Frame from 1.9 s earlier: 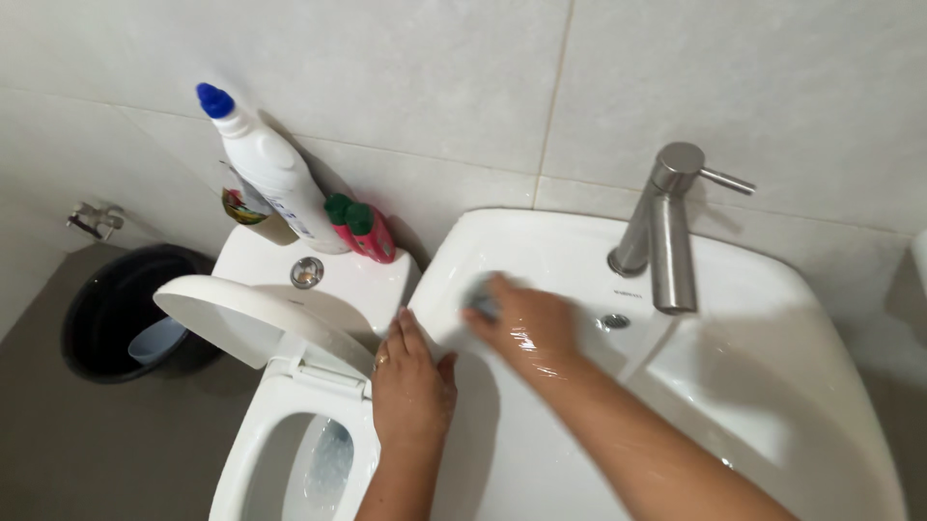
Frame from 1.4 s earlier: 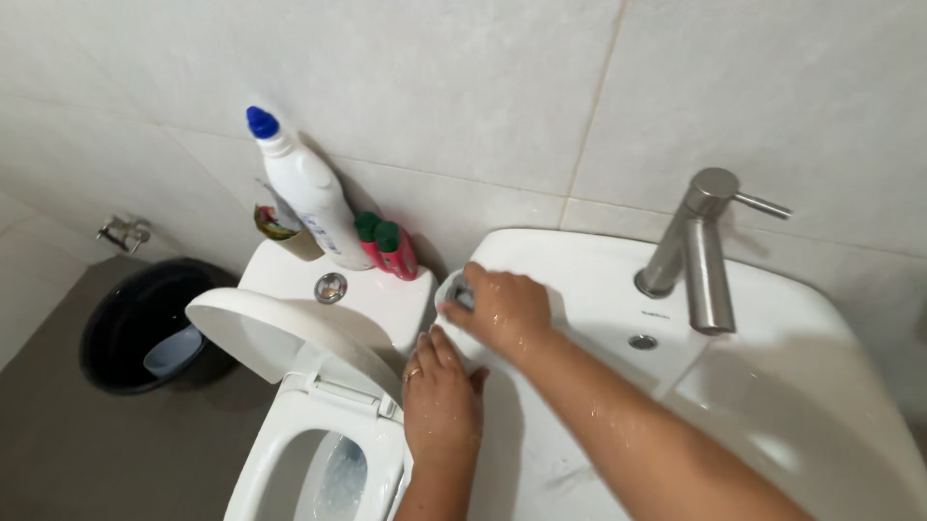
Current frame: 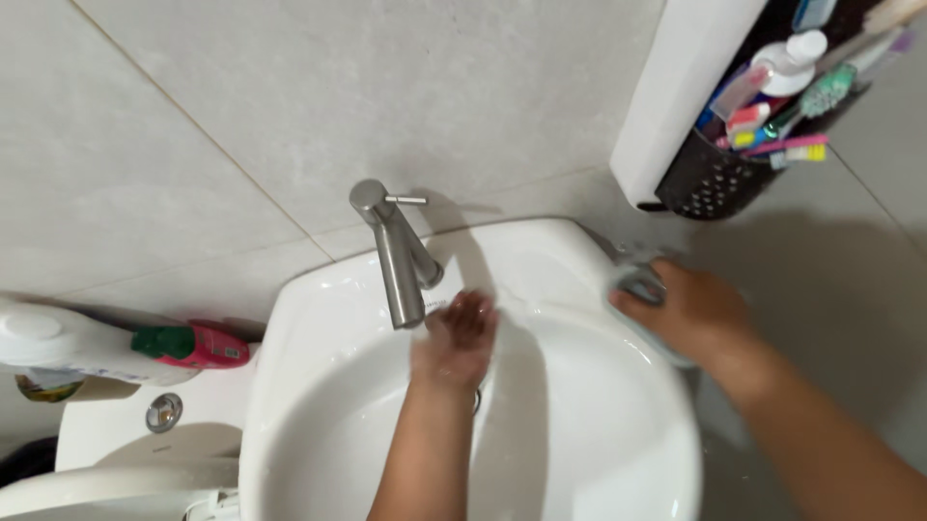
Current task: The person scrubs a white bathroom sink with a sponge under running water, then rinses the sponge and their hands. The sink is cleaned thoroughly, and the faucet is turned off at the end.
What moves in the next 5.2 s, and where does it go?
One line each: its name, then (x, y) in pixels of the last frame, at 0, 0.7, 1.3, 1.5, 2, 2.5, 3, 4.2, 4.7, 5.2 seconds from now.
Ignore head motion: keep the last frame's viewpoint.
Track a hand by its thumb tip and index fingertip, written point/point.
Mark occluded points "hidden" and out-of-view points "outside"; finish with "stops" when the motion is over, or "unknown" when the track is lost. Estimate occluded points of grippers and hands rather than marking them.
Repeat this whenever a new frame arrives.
grey-green scrub brush: (645, 289) (371, 328) (303, 269) (273, 394) (402, 370) (507, 369) (524, 388) (396, 507) outside outside
left hand: (445, 296)/(463, 292) (289, 452)/(240, 429) (312, 453)/(254, 434) (309, 452)/(253, 433) (308, 459)/(242, 439) (302, 460)/(239, 438) (305, 456)/(241, 436) (298, 465)/(247, 431) (290, 469)/(239, 434) (284, 484)/(252, 430)
right hand: (602, 295)/(637, 276) (345, 334)/(382, 291) (277, 288)/(308, 258) (272, 403)/(301, 365) (391, 390)/(403, 374) (494, 387)/(519, 359) (513, 409)/(534, 386) outside/(407, 494) outside outside

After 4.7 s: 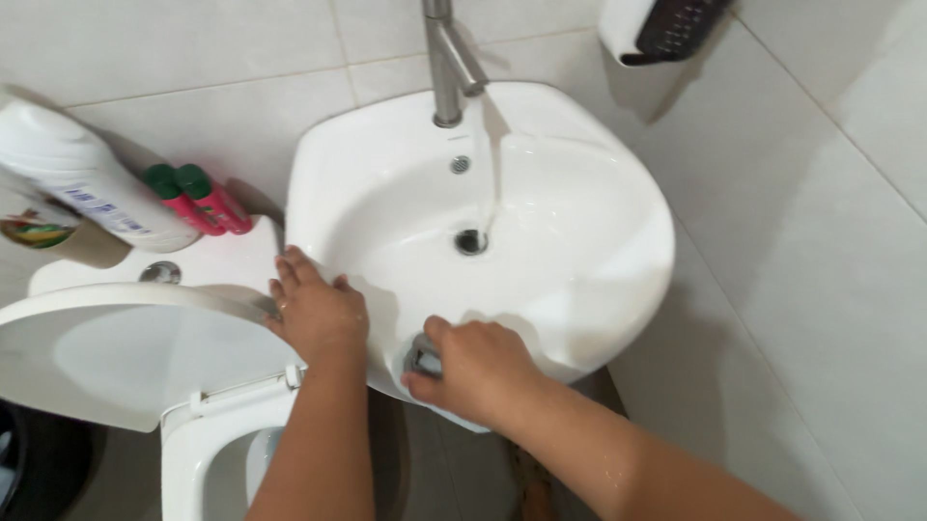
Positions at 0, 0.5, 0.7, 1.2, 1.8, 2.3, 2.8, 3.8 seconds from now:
grey-green scrub brush: (427, 362) (511, 314) (529, 295) (391, 250) (315, 226) (338, 171) (325, 145) (512, 117)
left hand: (340, 281)/(288, 249) (335, 294)/(304, 241) (334, 298)/(303, 236) (346, 283)/(318, 227) (357, 282)/(314, 237) (356, 279)/(310, 232) (353, 282)/(307, 233) (461, 225)/(468, 216)
right hand: (420, 388)/(448, 357) (510, 337)/(530, 321) (524, 311)/(534, 293) (377, 264)/(395, 241) (315, 217)/(324, 193) (330, 185)/(349, 163) (314, 158)/(338, 137) (504, 124)/(528, 112)

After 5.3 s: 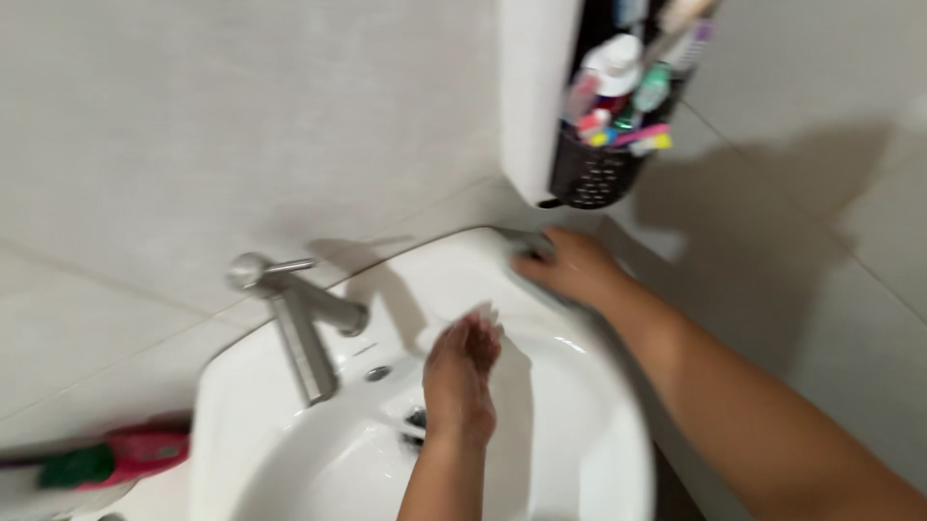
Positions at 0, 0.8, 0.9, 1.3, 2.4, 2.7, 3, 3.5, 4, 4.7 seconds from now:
grey-green scrub brush: (536, 252) (615, 349) (616, 354) (638, 398) outside outside outside (450, 370) (454, 385) (270, 403)
left hand: (457, 325)/(476, 319) (533, 318)/(507, 284) (530, 318)/(506, 284) (528, 319)/(503, 286) outside outside outside outside/(218, 519) outside/(216, 493) (284, 503)/(214, 486)
right hand: (514, 266)/(543, 252) (602, 329)/(600, 312) (592, 322)/(600, 303) (620, 382)/(617, 359) outside outside outside (435, 380)/(466, 344) (443, 405)/(462, 376) (252, 418)/(287, 372)

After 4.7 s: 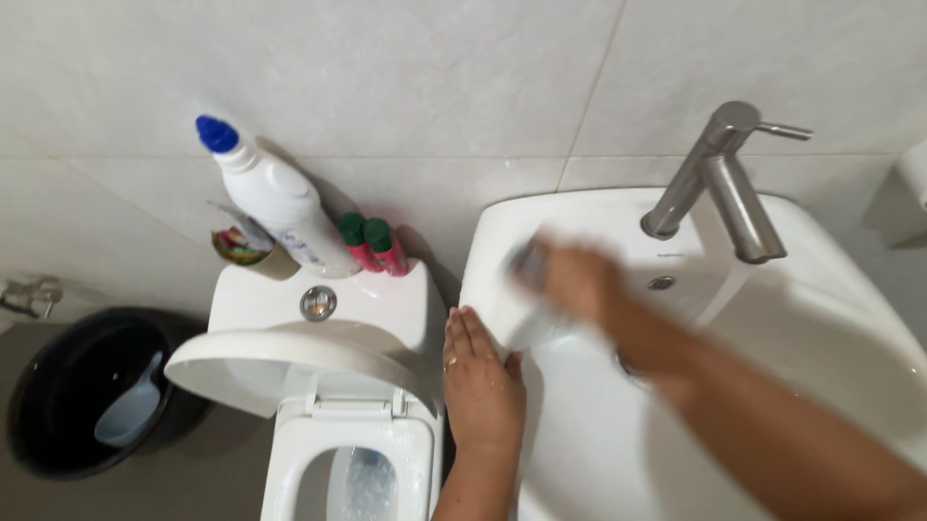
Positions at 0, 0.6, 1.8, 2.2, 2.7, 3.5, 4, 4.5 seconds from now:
grey-green scrub brush: (527, 266) (483, 284) (604, 231) (647, 214) (702, 191) (689, 262) (716, 271) (704, 289)
left hand: (513, 356)/(461, 312) (519, 352)/(466, 310) (508, 357)/(462, 309) (578, 329)/(564, 271) (652, 291)/(615, 204) (638, 292)/(613, 206) (647, 312)/(647, 311) (529, 355)/(523, 327)
right hand: (516, 270)/(546, 248) (475, 292)/(492, 265) (591, 238)/(615, 230) (679, 219)/(680, 204) (715, 214)/(709, 210) (696, 270)/(703, 255) (702, 284)/(720, 277) (647, 276)/(670, 272)

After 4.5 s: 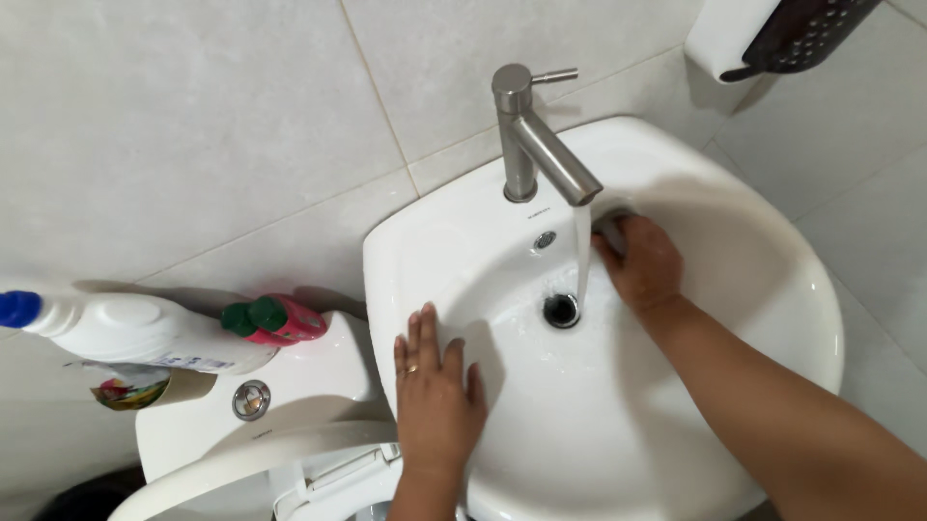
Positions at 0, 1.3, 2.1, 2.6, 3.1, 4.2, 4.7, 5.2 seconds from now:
grey-green scrub brush: (613, 232) (517, 319) (583, 368) (512, 348) (552, 357) (519, 407) (652, 357) (634, 443)
left hand: (472, 368)/(457, 343) (474, 361)/(461, 348) (477, 357)/(466, 345) (465, 338)/(457, 321) (459, 424)/(404, 406) (439, 429)/(410, 400) (446, 435)/(407, 403) (451, 435)/(420, 391)
right hand: (559, 241)/(579, 228) (511, 332)/(526, 311) (574, 383)/(594, 356) (491, 353)/(515, 332) (534, 373)/(557, 347) (487, 420)/(510, 392) (637, 370)/(640, 344) (620, 469)/(626, 432)

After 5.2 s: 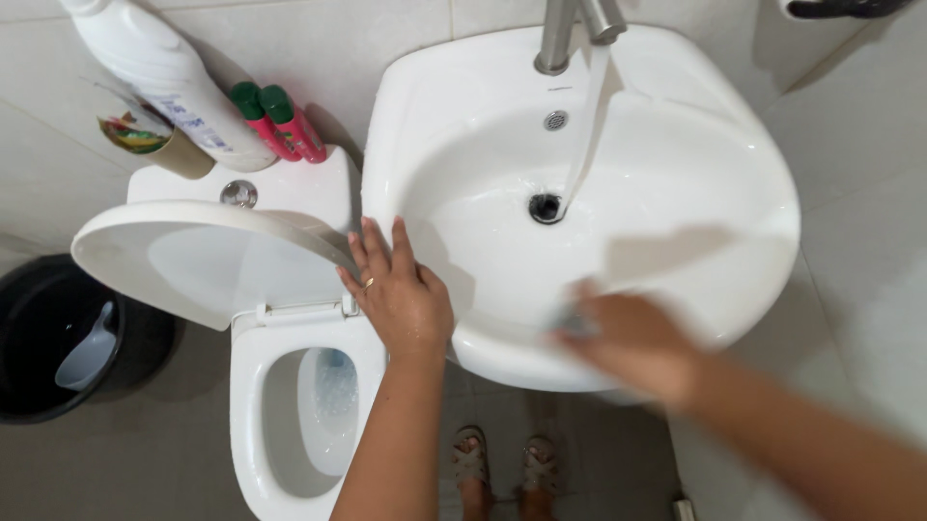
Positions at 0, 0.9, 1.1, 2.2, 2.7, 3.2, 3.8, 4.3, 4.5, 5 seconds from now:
grey-green scrub brush: (577, 323) (650, 334) (741, 238) (600, 227) (608, 257) (459, 213) (411, 89) (483, 96) (458, 128) (471, 92)
left hand: (412, 272)/(396, 221) (413, 280)/(393, 228) (454, 276)/(445, 224) (452, 228)/(444, 189) (452, 221)/(447, 188) (417, 205)/(381, 168) (432, 215)/(377, 175) (433, 213)/(368, 167) (436, 212)/(370, 164) (431, 222)/(371, 162)
right hand: (555, 336)/(572, 316) (642, 351)/(636, 330) (714, 238)/(729, 228) (558, 241)/(566, 230) (604, 271)/(622, 271) (447, 220)/(471, 216) (398, 86)/(422, 84) (424, 133)/(448, 130) (440, 128)/(465, 130) (455, 86)/(475, 100)

